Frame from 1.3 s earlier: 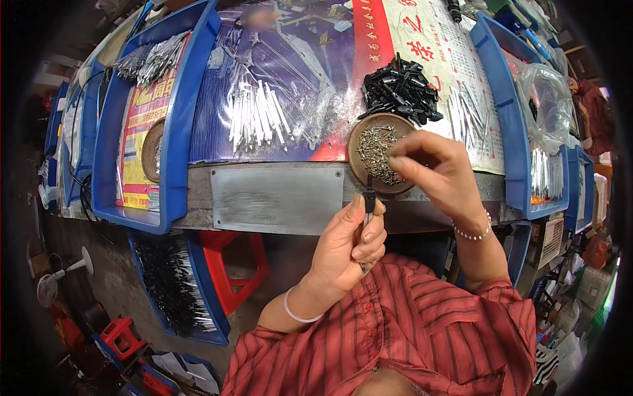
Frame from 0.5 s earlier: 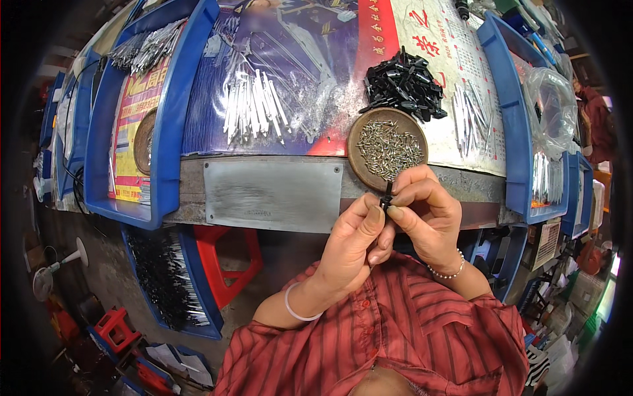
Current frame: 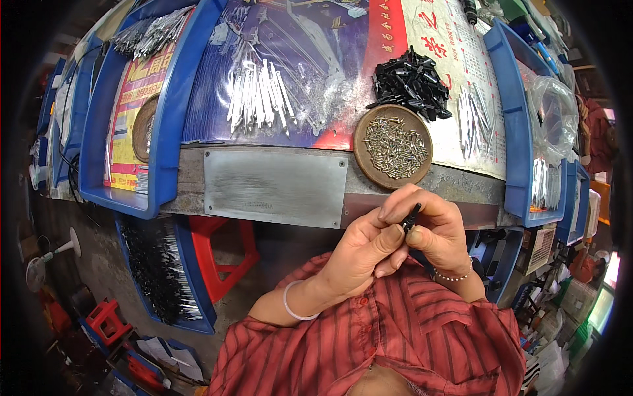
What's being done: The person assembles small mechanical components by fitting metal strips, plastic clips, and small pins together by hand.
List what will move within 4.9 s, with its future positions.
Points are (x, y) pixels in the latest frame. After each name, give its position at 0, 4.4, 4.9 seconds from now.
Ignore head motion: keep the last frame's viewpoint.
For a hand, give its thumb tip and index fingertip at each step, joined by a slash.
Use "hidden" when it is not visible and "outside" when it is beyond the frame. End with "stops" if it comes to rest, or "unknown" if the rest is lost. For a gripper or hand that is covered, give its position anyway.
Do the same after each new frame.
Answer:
metal compass assembly with black cap: (405, 229) (383, 238) (387, 233)
left hand: (395, 225)/(410, 225) (370, 222)/(392, 235) (371, 219)/(397, 231)
right hand: (407, 233)/(392, 216) (383, 205)/(380, 214) (407, 185)/(405, 177)

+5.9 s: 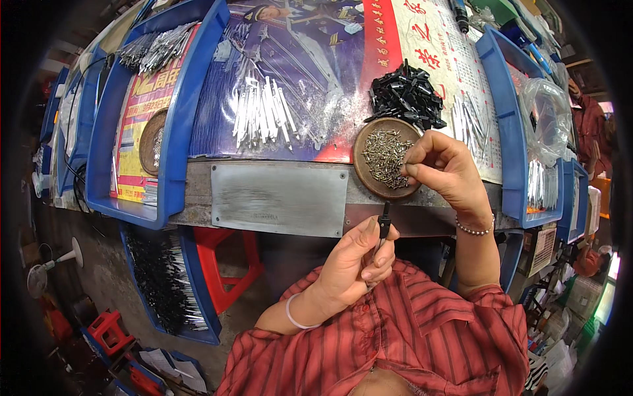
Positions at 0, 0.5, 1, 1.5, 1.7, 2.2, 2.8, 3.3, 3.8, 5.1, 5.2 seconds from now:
metal compass assembly with black cap: (383, 236) (386, 235) (382, 234) (366, 239) (364, 244) (382, 236) (378, 233) (382, 227) (381, 240) (276, 16) (276, 11)
small metal pin: hidden hidden hidden hidden hidden (406, 199) (390, 223) (385, 224) hidden hidden hidden
left hand: (369, 221)/(394, 232) (372, 222)/(398, 232) (370, 222)/(390, 232) (356, 222)/(375, 237) (354, 225)/(373, 241) (369, 225)/(392, 220) (361, 219)/(387, 230) (370, 221)/(388, 221) (371, 225)/(390, 225) (253, 183)/(249, 157) (277, 184)/(259, 158)
right hand: (411, 168)/(414, 162) (409, 160)/(409, 146) (402, 152)/(406, 148) (396, 163)/(398, 152) (396, 172)/(394, 160) (416, 200)/(402, 189) (402, 225)/(398, 213) (393, 227)/(393, 209) (384, 220)/(392, 226) (307, 20)/(309, 13) (293, 14)/(296, 6)

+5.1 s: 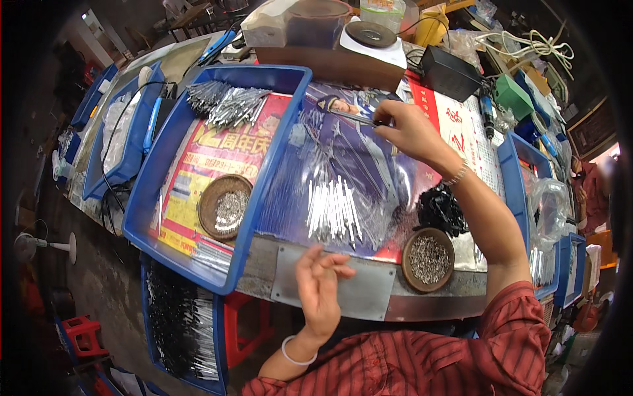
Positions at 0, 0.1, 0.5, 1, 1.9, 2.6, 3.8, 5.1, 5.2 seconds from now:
left hand: (325, 271)/(320, 247) (344, 275)/(330, 250) (351, 284)/(336, 259) (352, 279)/(340, 257) (365, 309)/(377, 303) (369, 324)/(388, 317) (339, 214)/(335, 211) (386, 293)/(383, 293) (387, 298)/(384, 297)
right hand: (380, 130)/(382, 122) (363, 114)/(366, 107) (349, 95)/(349, 90) (362, 117)/(362, 109) (426, 280)/(424, 269) (356, 195)/(353, 181) (441, 303)/(442, 294) (498, 223)/(500, 215) (498, 221)/(499, 213)

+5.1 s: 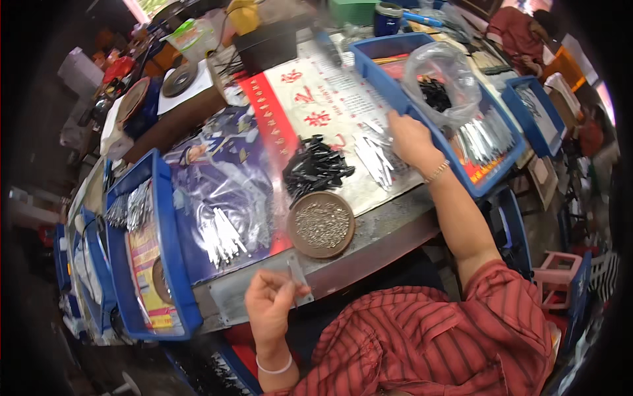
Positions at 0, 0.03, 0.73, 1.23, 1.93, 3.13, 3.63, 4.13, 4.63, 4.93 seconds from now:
silver metal compass leg: (293, 278) (297, 277) (326, 269) (338, 299) (338, 301) (331, 296) (334, 298) (345, 293) (358, 294) (358, 296)
silver metal compass leg: hidden hidden (348, 239) (349, 274) (349, 268) (347, 276) (362, 300) (357, 299) (359, 292) (359, 294)
left hand: (289, 280)/(286, 281) (293, 284)/(289, 284) (339, 267)/(347, 258) (357, 294)/(367, 290) (357, 292)/(361, 293) (349, 286)/(357, 291) (330, 300)/(345, 279) (347, 303)/(348, 289) (364, 303)/(362, 300) (367, 305)/(366, 304)
right hand: (400, 132)/(397, 124) (399, 131)/(396, 122) (365, 260)/(358, 244) (354, 270)/(349, 263) (351, 272)/(350, 277) (374, 310)/(359, 308) (361, 301)/(360, 294) (356, 295)/(354, 291) (359, 296)/(359, 291) (359, 299)/(360, 294)

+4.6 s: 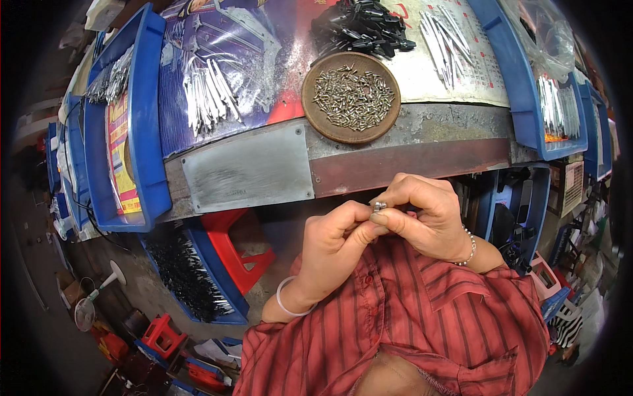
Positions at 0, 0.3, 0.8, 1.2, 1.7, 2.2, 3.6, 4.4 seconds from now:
silver metal compass leg: (376, 209) (376, 212) (375, 213) (377, 242) (378, 227) (380, 226) (388, 213) (393, 219)
silver metal compass leg: (382, 209) (381, 212) (380, 212) (381, 242) (383, 227) (385, 226) (393, 213) (398, 219)
black plastic cap: hidden hidden hidden hidden hidden hidden (414, 167) (394, 189)
left hand: (379, 223)/(377, 219) (384, 229)/(382, 225) (384, 233)/(381, 234) (385, 217)/(388, 220) (381, 200)/(388, 206) (382, 200)/(389, 204) (373, 191)/(403, 207) (382, 205)/(408, 217)
right hand: (380, 214)/(382, 207) (379, 218)/(382, 211) (380, 220)/(384, 214) (379, 191)/(387, 198) (372, 171)/(388, 183) (370, 171)/(387, 181) (419, 174)/(404, 157) (407, 165)/(391, 177)

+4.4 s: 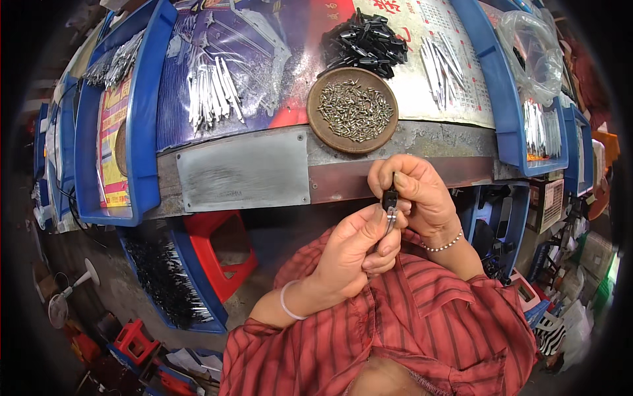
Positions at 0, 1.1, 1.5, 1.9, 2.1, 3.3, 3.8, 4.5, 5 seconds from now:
silver metal compass leg: (388, 225) (382, 231) hidden hidden hidden (357, 223) (337, 213) (340, 205) (345, 204)
silver metal compass leg: (392, 225) (385, 231) hidden hidden hidden (360, 223) (340, 213) (343, 204) (348, 204)
black plastic cap: (390, 197) (389, 210) (398, 218) (398, 215) (397, 213) (358, 202) (339, 188) (343, 180) (346, 176)
small metal pin: hidden hidden hidden hidden hidden hidden hidden (356, 106) (351, 181)
left hand: (378, 211)/(401, 223) (371, 207)/(396, 223) (381, 211)/(404, 230) (381, 211)/(403, 225) (383, 215)/(405, 228) (341, 201)/(369, 212) (321, 188)/(353, 198) (323, 183)/(355, 186) (326, 176)/(351, 184)
right hand: (403, 175)/(387, 186) (404, 192)/(390, 188) (464, 105)/(458, 105) (449, 153)/(439, 148) (402, 190)/(391, 195) (355, 173)/(351, 193) (355, 116)/(357, 96) (366, 108)/(367, 102) (363, 183)/(362, 174)

